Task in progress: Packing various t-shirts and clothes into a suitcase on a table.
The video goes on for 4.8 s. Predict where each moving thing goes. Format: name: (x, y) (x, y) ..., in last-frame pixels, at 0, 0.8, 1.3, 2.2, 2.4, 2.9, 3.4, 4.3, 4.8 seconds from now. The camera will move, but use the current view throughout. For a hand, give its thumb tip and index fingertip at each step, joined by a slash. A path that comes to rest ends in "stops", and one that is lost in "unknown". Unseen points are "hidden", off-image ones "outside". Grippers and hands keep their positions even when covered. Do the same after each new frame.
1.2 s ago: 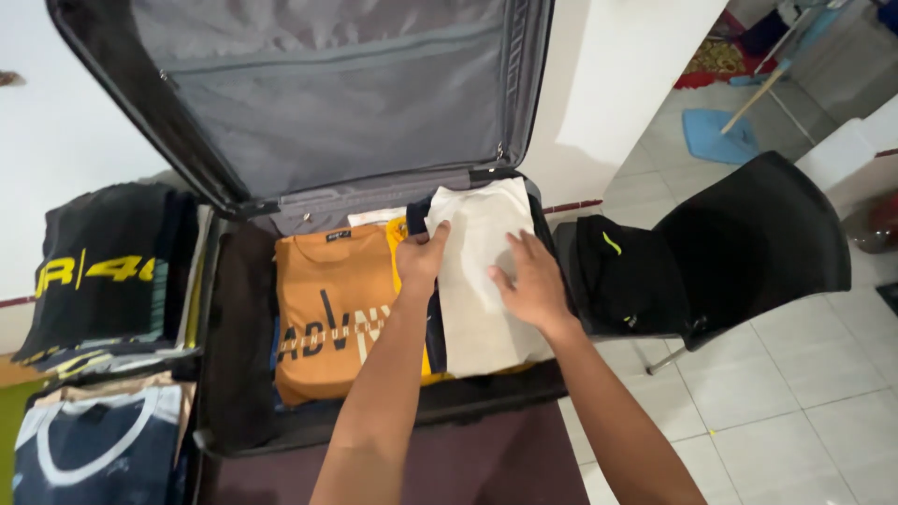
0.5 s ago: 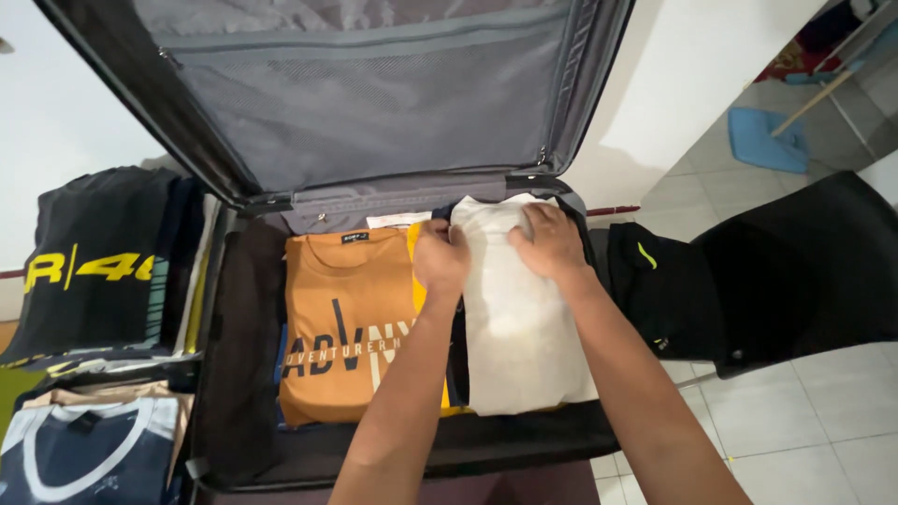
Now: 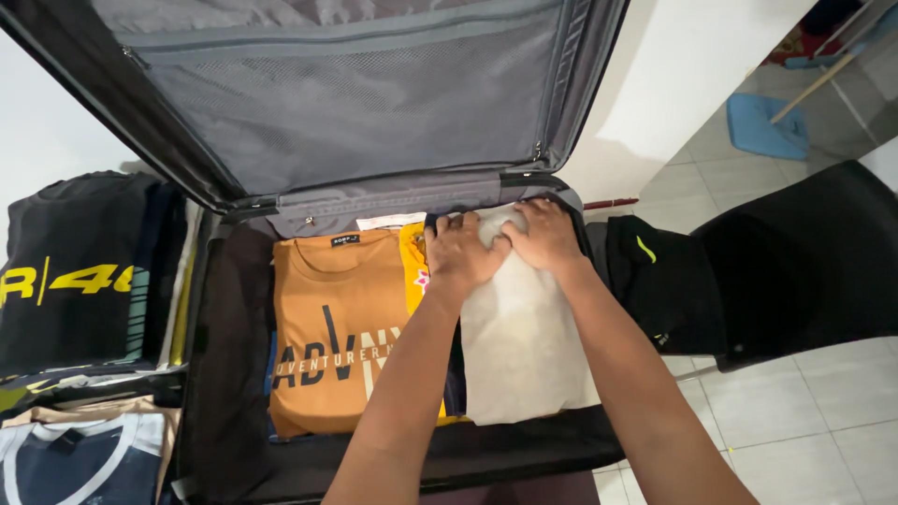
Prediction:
left hand: (502, 240)/(475, 218) (518, 280)/(502, 239) (538, 359)/(535, 304) (493, 435)/(508, 332) (496, 423)/(506, 330) (545, 397)/(501, 315) (524, 253)/(489, 217) (568, 411)/(531, 300) (506, 435)/(525, 335)
right hand: (505, 226)/(518, 205) (531, 247)/(549, 225) (538, 322)/(560, 283) (506, 350)/(535, 299) (511, 302)/(539, 262) (502, 249)/(528, 216) (522, 232)/(529, 211) (538, 313)/(563, 270) (534, 439)/(584, 334)

